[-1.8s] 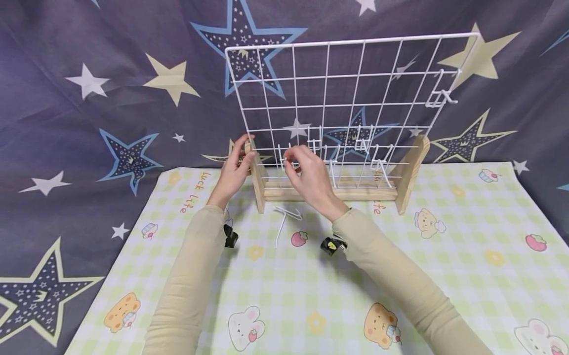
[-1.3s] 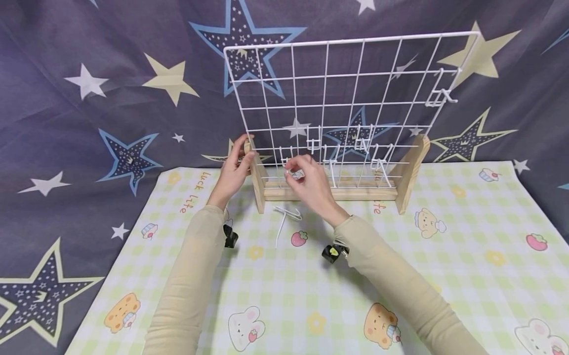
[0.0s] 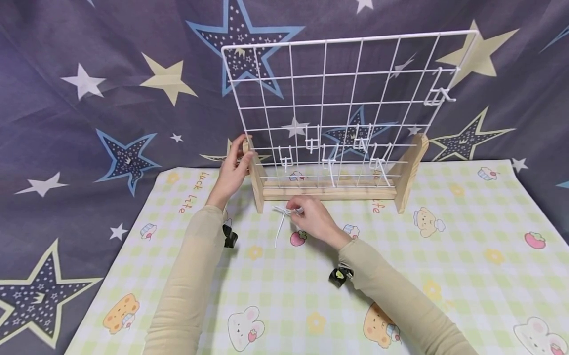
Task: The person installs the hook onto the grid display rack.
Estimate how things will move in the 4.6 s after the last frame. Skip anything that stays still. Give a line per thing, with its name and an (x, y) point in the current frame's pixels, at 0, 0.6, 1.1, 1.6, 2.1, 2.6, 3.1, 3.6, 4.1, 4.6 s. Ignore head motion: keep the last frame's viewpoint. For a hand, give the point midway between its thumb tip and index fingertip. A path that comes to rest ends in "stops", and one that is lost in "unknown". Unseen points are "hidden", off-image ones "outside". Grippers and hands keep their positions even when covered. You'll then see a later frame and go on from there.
white wire hook: (283, 217) (283, 217) (281, 218) (287, 217) (287, 212) (291, 219) (298, 226) stops
right hand: (283, 211) (283, 214) (280, 222) (286, 222) (294, 228) (295, 215) (295, 216) (296, 225) stops

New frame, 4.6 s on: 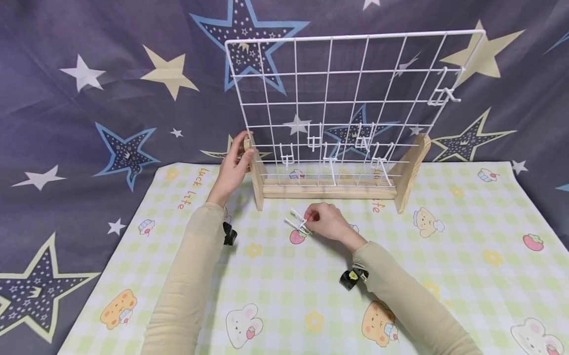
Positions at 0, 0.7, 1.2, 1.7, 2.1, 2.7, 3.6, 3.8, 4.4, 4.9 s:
white wire hook: (300, 225) (299, 223) (299, 221) (301, 219) (300, 212) (295, 204) (282, 158) (277, 144) (258, 105) (251, 93)
right hand: (299, 223) (295, 219) (296, 217) (298, 217) (297, 212) (294, 206) (282, 160) (277, 147) (260, 109) (254, 99)

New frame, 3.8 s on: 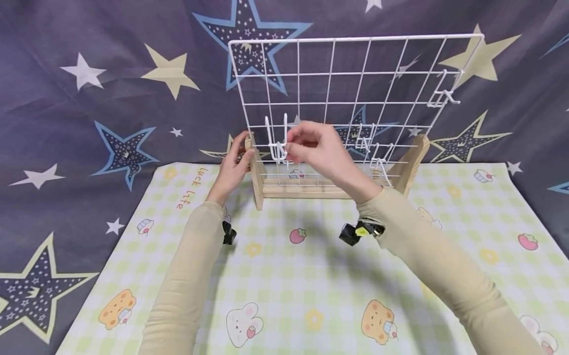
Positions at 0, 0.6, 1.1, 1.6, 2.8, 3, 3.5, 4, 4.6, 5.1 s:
white wire hook: (278, 144) (259, 105) (252, 94) (255, 102) stops
right hand: (279, 147) (262, 109) (256, 99) (259, 110) (287, 161) (291, 172) (301, 195) (319, 214) (345, 221) (363, 221)

